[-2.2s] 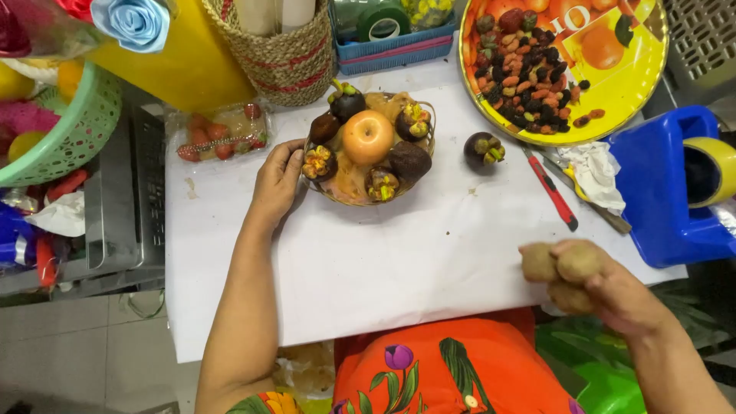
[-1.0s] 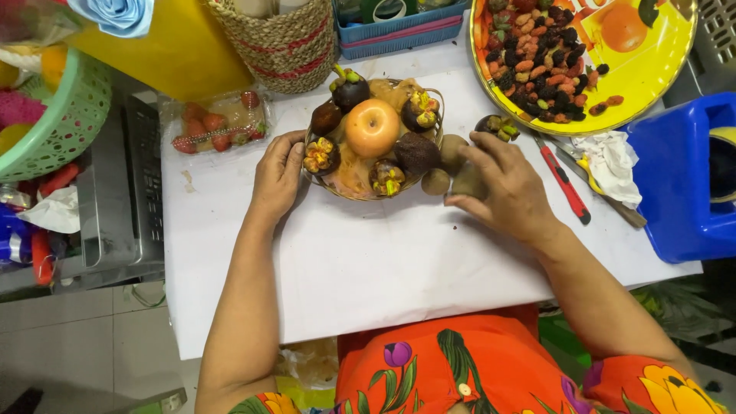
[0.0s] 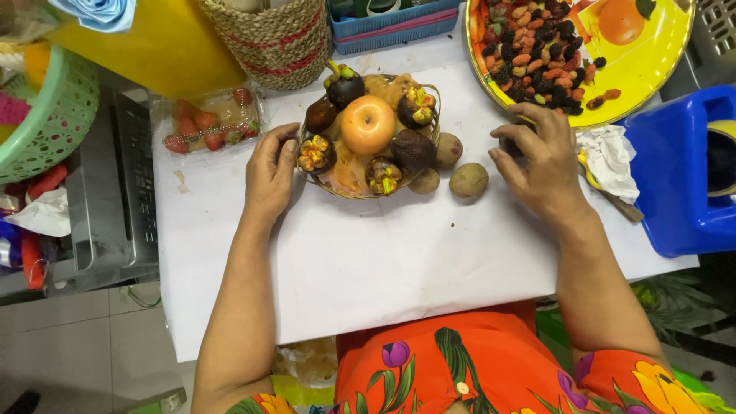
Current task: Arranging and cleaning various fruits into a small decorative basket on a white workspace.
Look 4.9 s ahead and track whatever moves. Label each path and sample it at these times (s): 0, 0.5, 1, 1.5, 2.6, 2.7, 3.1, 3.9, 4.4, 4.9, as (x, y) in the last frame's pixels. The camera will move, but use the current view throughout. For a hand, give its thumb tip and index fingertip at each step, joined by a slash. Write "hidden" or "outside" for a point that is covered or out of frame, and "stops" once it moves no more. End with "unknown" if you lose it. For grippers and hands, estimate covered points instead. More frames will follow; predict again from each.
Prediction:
brown sapodilla with reddish patch: (447, 149) (447, 149) (447, 149) (447, 149) (492, 139) (494, 140) (476, 123) (506, 124) (480, 120) (465, 107)
round greenish-brown sapodilla: (468, 181) (466, 182) (471, 160) (479, 164) stops
dark purple mangosteen: (513, 141) (516, 148) (519, 154) (523, 161) (523, 161) (523, 161) (523, 161) (523, 161) hidden hidden
crumpled white tissue: (608, 161) (608, 161) (608, 161) (608, 161) (608, 161) (608, 161) (591, 147) (600, 117) (475, 76) (476, 82)
left hand: (286, 139)/(294, 127) (312, 219)/(330, 167) unknown
right hand: (489, 152)/(497, 133) (453, 194)/(474, 162) (463, 176)/(471, 139) (475, 157)/(484, 131) (478, 160)/(506, 123) (482, 160)/(506, 124) (590, 150)/(603, 136) (606, 120)/(620, 109) (494, 85)/(485, 85) (497, 103)/(482, 89)

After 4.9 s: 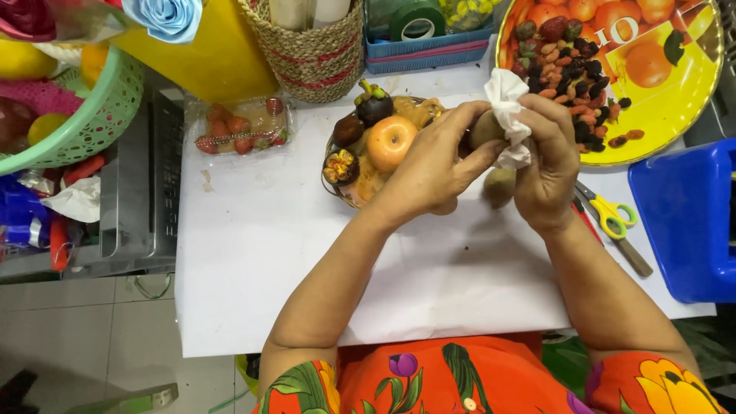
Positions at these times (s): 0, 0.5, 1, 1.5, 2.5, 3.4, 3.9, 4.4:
brown sapodilla with reddish patch: (489, 131) (508, 129) (500, 135) (509, 133) (523, 105) (424, 84) (411, 101) (408, 103)
crumpled white tissue: (508, 109) (536, 102) (516, 107) (527, 113) (489, 153) stops
left hand: (502, 145)/(492, 107) (519, 142)/(505, 105) (502, 160)/(512, 110) (511, 150)/(506, 96) (408, 93)/(404, 50) (363, 116)/(342, 98) (365, 120)/(342, 115) (355, 121)/(342, 122)
right hand: (526, 131)/(511, 115) (542, 117)/(538, 110) (525, 125)/(508, 111) (532, 113)/(518, 110) (528, 119)/(528, 81) (421, 93)/(426, 68) (407, 111)/(410, 87) (415, 117)/(407, 85)

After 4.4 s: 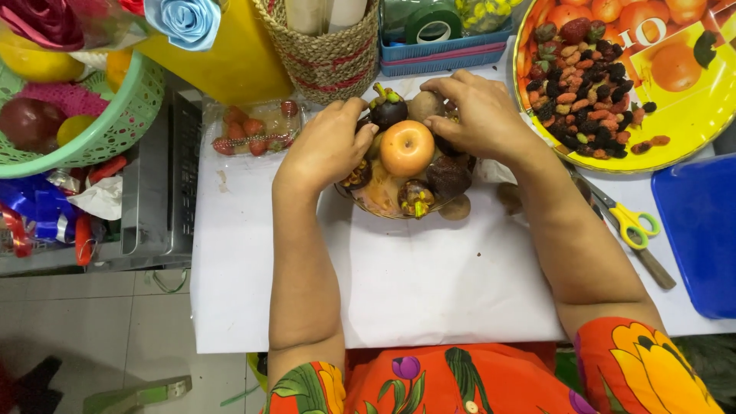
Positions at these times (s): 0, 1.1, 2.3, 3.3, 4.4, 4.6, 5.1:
left hand: (371, 126)/(357, 126) (368, 132)/(354, 109) (367, 132)/(352, 124) (367, 141)/(359, 119) (357, 134)/(345, 107) (357, 134)/(344, 107) (371, 139)/(360, 113)
right hand: (431, 122)/(424, 90) (450, 103)/(443, 80) (447, 95)/(444, 88) (522, 90)/(521, 52) (575, 120)/(585, 70) (538, 138)/(543, 87) (461, 185)/(420, 171)

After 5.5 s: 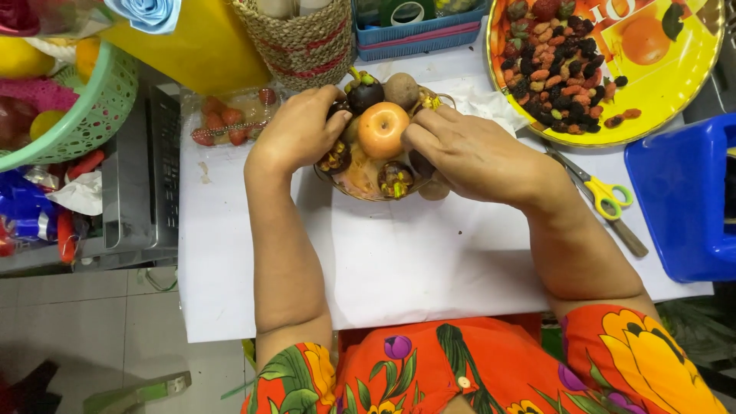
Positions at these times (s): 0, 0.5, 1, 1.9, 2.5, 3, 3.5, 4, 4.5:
crumpled white tissue: (483, 103) (483, 103) (483, 103) (483, 103) (483, 103) (483, 103) (474, 133) (477, 94) (515, 116)
large dark avocado: (422, 161) (431, 158) (505, 69) (411, 116) (29, 118) (50, 119) (52, 111) (54, 100) (58, 83)
small dark reddish-brown fruit: (338, 113) (331, 117) (303, 94) (440, 104) hidden hidden hidden hidden hidden
left hand: (344, 115)/(341, 102) (323, 107)/(335, 98) (281, 84)/(307, 76) (423, 86)/(435, 83) outside (70, 68)/(42, 66) (68, 64)/(68, 69) (137, 101)/(112, 77) (282, 137)/(270, 119)
right hand: (444, 178)/(417, 147) (446, 178)/(426, 140) (501, 99)/(504, 36) (403, 150)/(421, 75) (519, 77)/(542, 8) (502, 102)/(512, 47) (475, 145)/(482, 124) (497, 107)/(498, 103) (536, 115)/(524, 103)

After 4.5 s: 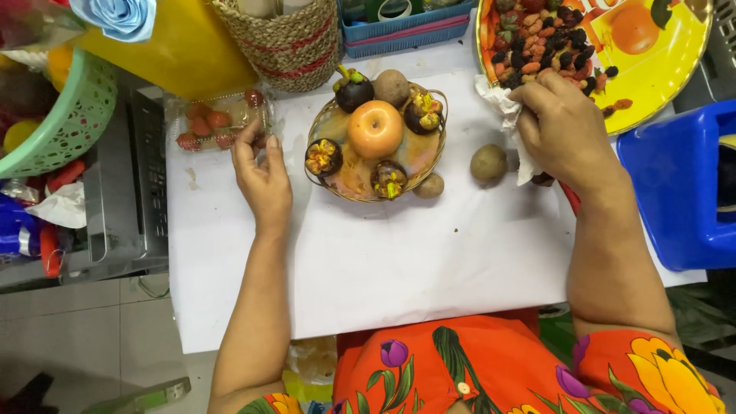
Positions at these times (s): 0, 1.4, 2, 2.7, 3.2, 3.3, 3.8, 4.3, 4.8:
round greenish-brown sapodilla: (489, 163) (467, 154) (430, 155) (445, 146) (422, 154) (420, 154) stops
crumpled white tissue: (506, 113) (510, 130) stops
left hand: (268, 141)/(254, 123) (285, 153)/(292, 122) (394, 202)/(385, 167) (394, 194)/(389, 164) stops
right hand: (527, 110)/(515, 98) (475, 175)/(467, 133) (428, 175)/(427, 134) (436, 161)/(449, 124) (411, 166)/(430, 130) (409, 165)/(428, 129) (415, 170)/(421, 134) stops

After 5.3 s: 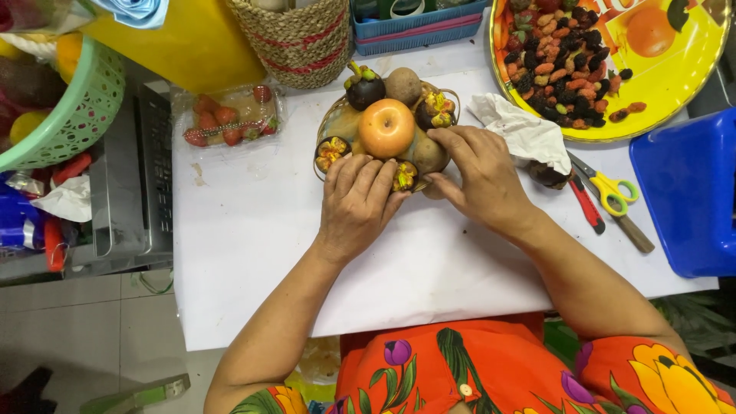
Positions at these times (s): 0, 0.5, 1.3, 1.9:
left hand: (408, 190)/(393, 162) (412, 193)/(394, 164) (411, 193)/(397, 162) (347, 174)/(325, 132)

